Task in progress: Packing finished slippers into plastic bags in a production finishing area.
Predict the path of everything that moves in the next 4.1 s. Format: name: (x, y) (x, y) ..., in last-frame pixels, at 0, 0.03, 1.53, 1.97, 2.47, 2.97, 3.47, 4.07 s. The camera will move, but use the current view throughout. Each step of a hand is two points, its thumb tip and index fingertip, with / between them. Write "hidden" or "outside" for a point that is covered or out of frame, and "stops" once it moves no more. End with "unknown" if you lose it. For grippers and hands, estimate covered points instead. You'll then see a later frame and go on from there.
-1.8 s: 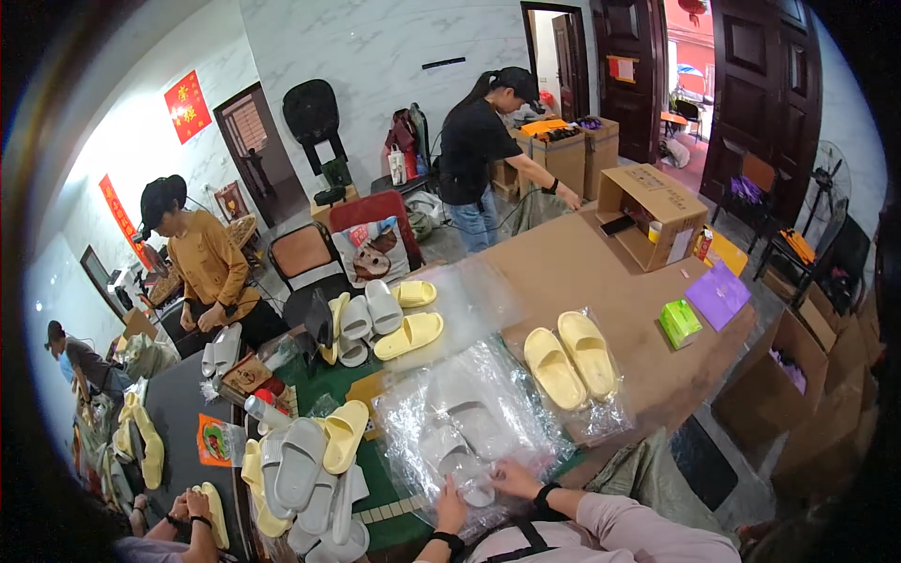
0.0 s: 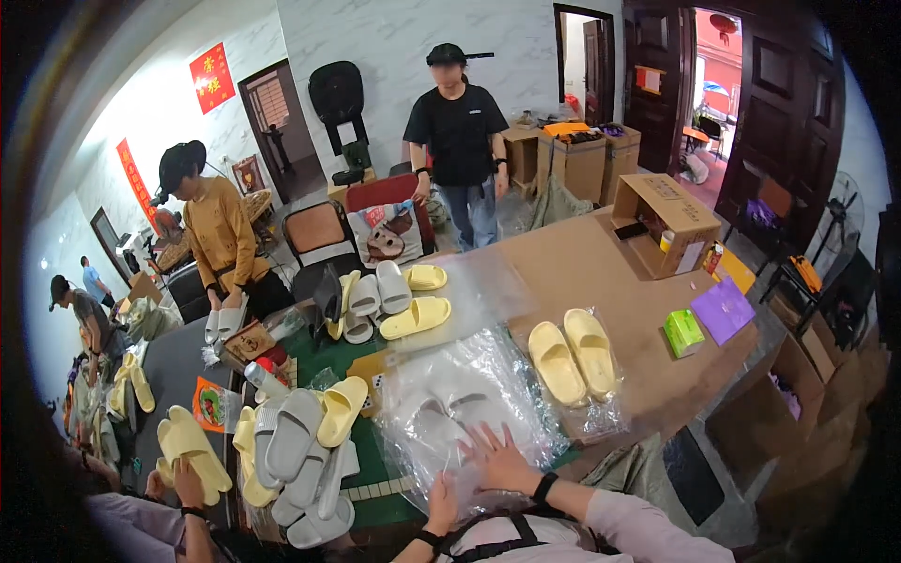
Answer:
bagged pair of gray slippers: (455, 421) (456, 420) (558, 320) stops
pair of yellow slippers: (191, 453) (191, 453) (191, 453) (191, 453) (191, 453) (191, 453) (264, 421) (267, 425)
left hand: (455, 479)/(456, 474) (454, 477)/(456, 472) (475, 493)/(477, 475) outside unknown
right hand: (472, 479)/(456, 450) (474, 472)/(458, 443) (493, 452)/(481, 435) (496, 480)/(480, 464) (501, 475)/(486, 463) (471, 480)/(464, 456) (476, 485)/(475, 460) (474, 488)/(477, 465)

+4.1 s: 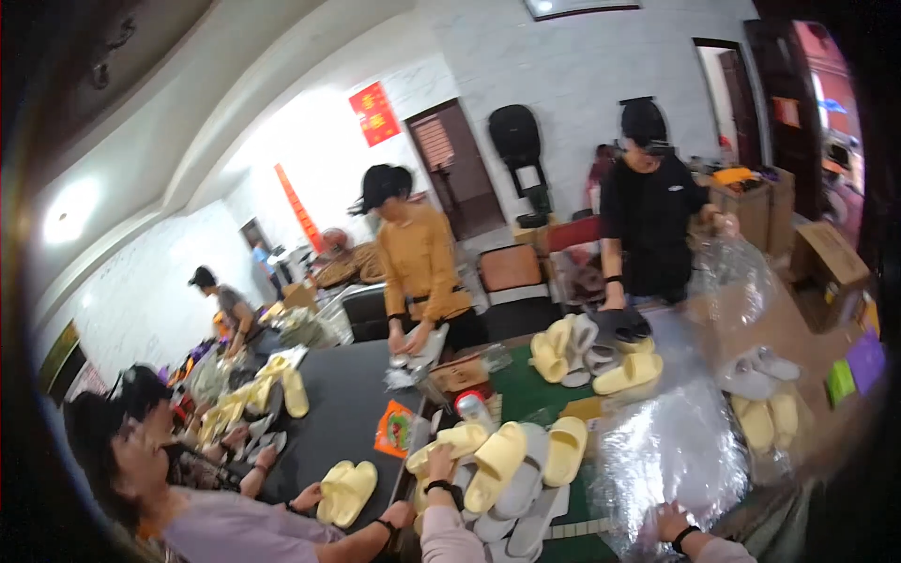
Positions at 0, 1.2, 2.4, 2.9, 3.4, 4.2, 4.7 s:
pair of yellow slippers: (474, 456) (699, 445) (670, 476) (687, 476) (704, 526) (699, 500) (694, 493)
left hand: (462, 444)/(464, 442) (685, 475)/(659, 441) (642, 556)/(646, 529) (649, 547)/(655, 529) (661, 536)/(663, 520) (648, 530)/(651, 520) (645, 526)/(643, 515)
right hand: (649, 534)/(657, 512) (645, 517)/(656, 495) (658, 487)/(662, 484) (687, 489)/(689, 473) (702, 536)/(706, 520) (700, 516)/(697, 502) (696, 507)/(693, 495)

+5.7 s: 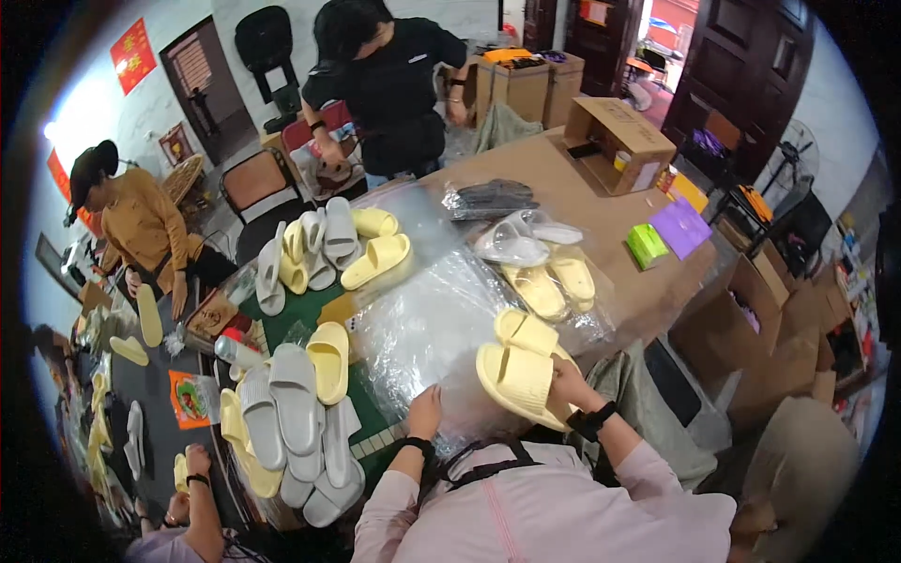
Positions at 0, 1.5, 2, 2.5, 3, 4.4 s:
pair of yellow slippers: (527, 369) (462, 358) (457, 372) (456, 338) (461, 201) (537, 241)
clear plastic bag: (436, 345) (460, 340) (472, 344) (472, 328) (463, 196) (537, 248)
left hand: (439, 391)/(438, 389) (492, 445)/(516, 430) (424, 368)/(432, 354) (442, 339)/(448, 348) (430, 399)/(426, 384) (417, 399)/(399, 385)
right hand: (538, 379)/(531, 364) (452, 375)/(458, 371) (489, 388)/(484, 376) (467, 370)/(473, 336) (501, 230)/(499, 213) (469, 404)/(453, 386)

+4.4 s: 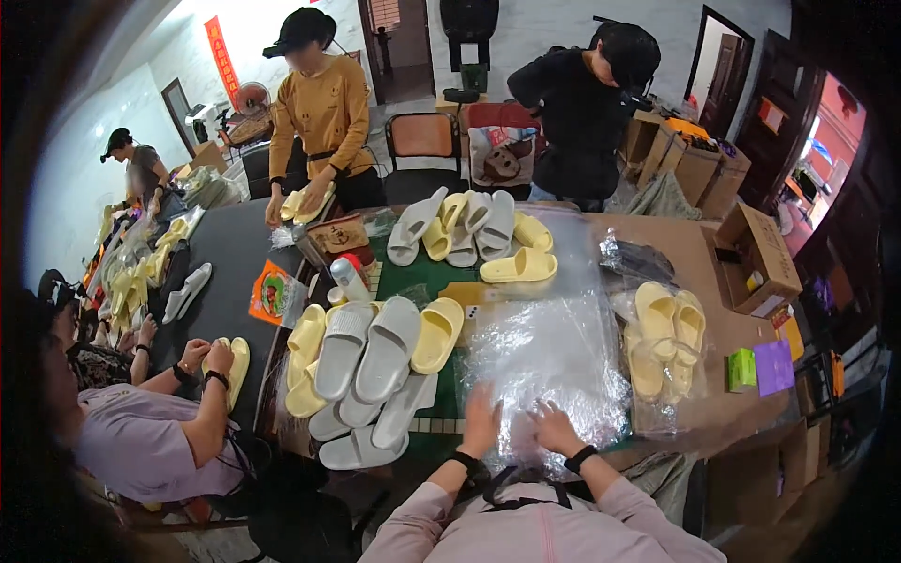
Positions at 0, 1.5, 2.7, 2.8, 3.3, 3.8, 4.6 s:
pair of gray slippers: (366, 348) (505, 368) (522, 383) (520, 382) (553, 363) (579, 438) (576, 438)
left hand: (499, 406)/(491, 386) (521, 387)/(513, 374) (518, 469)/(526, 451) (522, 470)/(533, 453) (516, 466)/(525, 445) (518, 455)/(524, 442) (516, 448)/(514, 436)
right hand: (536, 432)/(532, 410) (530, 447)/(525, 428) (509, 396)/(515, 387) (510, 394)/(517, 387) (547, 395)/(546, 374) (582, 459)/(583, 442) (576, 459)/(577, 443)

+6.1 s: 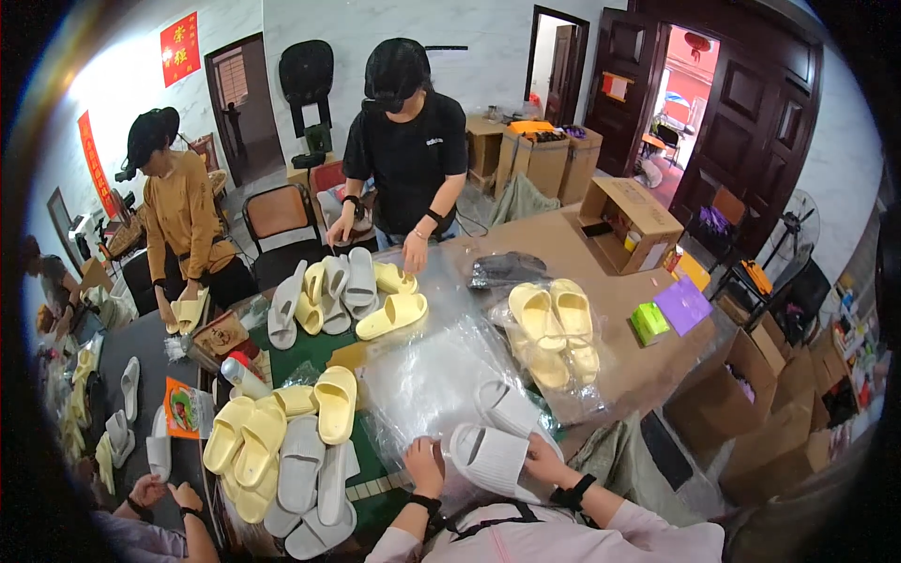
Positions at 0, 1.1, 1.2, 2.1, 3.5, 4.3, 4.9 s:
pair of gray slippers: (504, 443) (496, 440) (490, 439) (485, 420) (503, 452) (508, 459) (500, 455)
clear plastic bag: (443, 391) (440, 403) (438, 409) (435, 416) (444, 406) stops
left hand: (436, 445)/(435, 444) (418, 445)/(415, 444) (415, 441)/(410, 441) (431, 474)/(428, 470) (447, 484)/(442, 458) (415, 436)/(413, 436) (407, 410)/(404, 405)
right hand: (516, 455)/(508, 443) (521, 450)/(510, 437) (517, 450)/(506, 437) (514, 425)/(502, 417) (525, 465)/(511, 450) (523, 467)/(515, 456) (517, 469)/(508, 457)

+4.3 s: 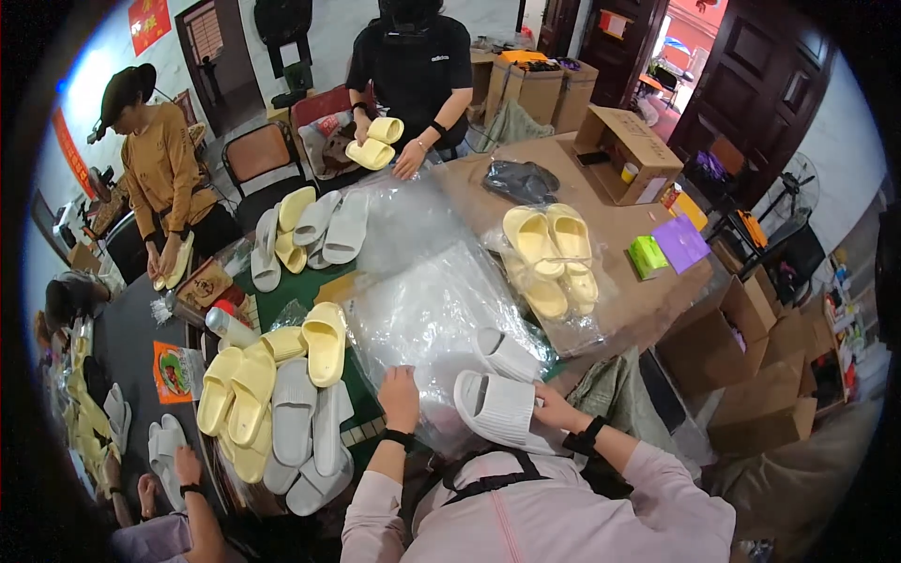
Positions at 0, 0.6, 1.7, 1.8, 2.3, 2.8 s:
pair of gray slippers: (507, 394) (500, 390) (486, 378) (480, 378) (459, 386) (466, 369)
left hand: (409, 371)/(408, 371) (400, 344)/(397, 339) (438, 387)/(436, 361) (445, 391)/(444, 366) (418, 396)/(416, 378) (433, 401)/(420, 381)
right hand: (523, 403)/(514, 391) (517, 405)/(507, 392) (472, 402)/(472, 391) (467, 401)/(469, 391) (462, 408)/(465, 403) (461, 392)/(462, 385)

